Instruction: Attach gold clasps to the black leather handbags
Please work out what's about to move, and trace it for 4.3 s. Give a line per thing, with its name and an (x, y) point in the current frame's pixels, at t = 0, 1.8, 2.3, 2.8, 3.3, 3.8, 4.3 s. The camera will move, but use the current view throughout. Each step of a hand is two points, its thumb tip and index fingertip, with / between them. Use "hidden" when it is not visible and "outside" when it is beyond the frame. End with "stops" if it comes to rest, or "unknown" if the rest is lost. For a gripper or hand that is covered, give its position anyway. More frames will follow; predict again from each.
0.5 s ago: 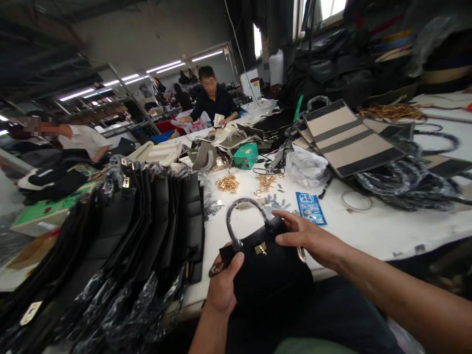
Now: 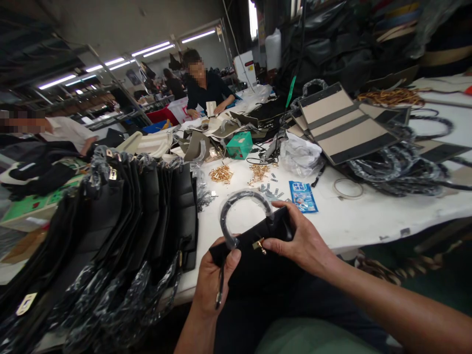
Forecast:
black leather handbag: (258, 258) hidden hidden (268, 253) (253, 244) (242, 234) (241, 231)
gold clasp: (259, 245) hidden hidden (264, 242) (252, 226) (253, 220) hidden

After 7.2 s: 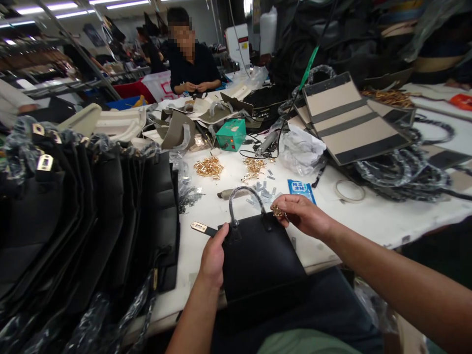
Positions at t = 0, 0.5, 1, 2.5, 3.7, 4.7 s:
black leather handbag: (260, 258) (263, 254) (252, 271) (267, 275) (273, 282) (271, 283)
gold clasp: (279, 212) (263, 229) (236, 242) (260, 234) (269, 238) (266, 243)
left hand: (228, 225)/(235, 224) (230, 225)/(229, 218) (229, 232)/(232, 225) (225, 230)/(233, 229) (246, 244)/(255, 239) (245, 243)/(256, 243)
right hand: (277, 206)/(276, 213) (262, 220)/(264, 229) (238, 246)/(232, 244) (263, 229)/(260, 231) (272, 238)/(266, 241) (271, 247)/(262, 247)

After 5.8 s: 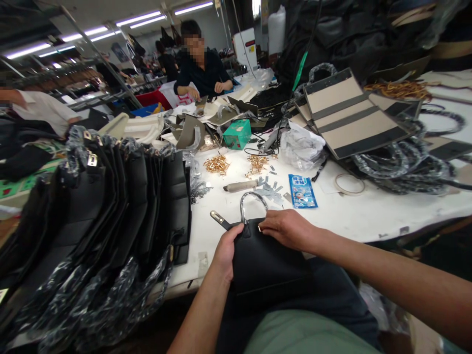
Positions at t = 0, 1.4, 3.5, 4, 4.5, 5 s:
black leather handbag: (265, 262) (265, 267) (245, 252) (265, 273) (265, 265) (266, 264)
left hand: (245, 227)/(253, 228) (247, 230)/(253, 227) (248, 250)/(244, 242) (247, 239)/(250, 238) (247, 230)/(252, 231) (247, 230)/(252, 229)

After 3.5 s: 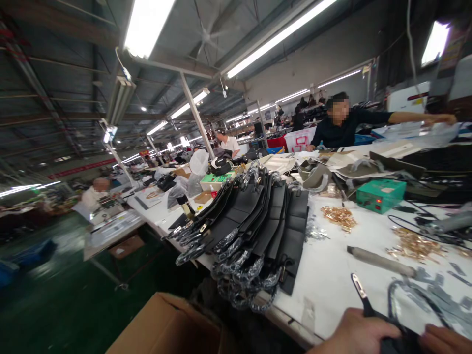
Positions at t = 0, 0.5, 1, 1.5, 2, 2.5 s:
black leather handbag: (402, 344) outside outside outside stops
gold clasp: hidden (421, 343) (430, 340) (423, 336) (441, 347) (458, 350)
left hand: (411, 345)/(398, 328) (401, 329)/(405, 333) (399, 317)/(405, 326) stops

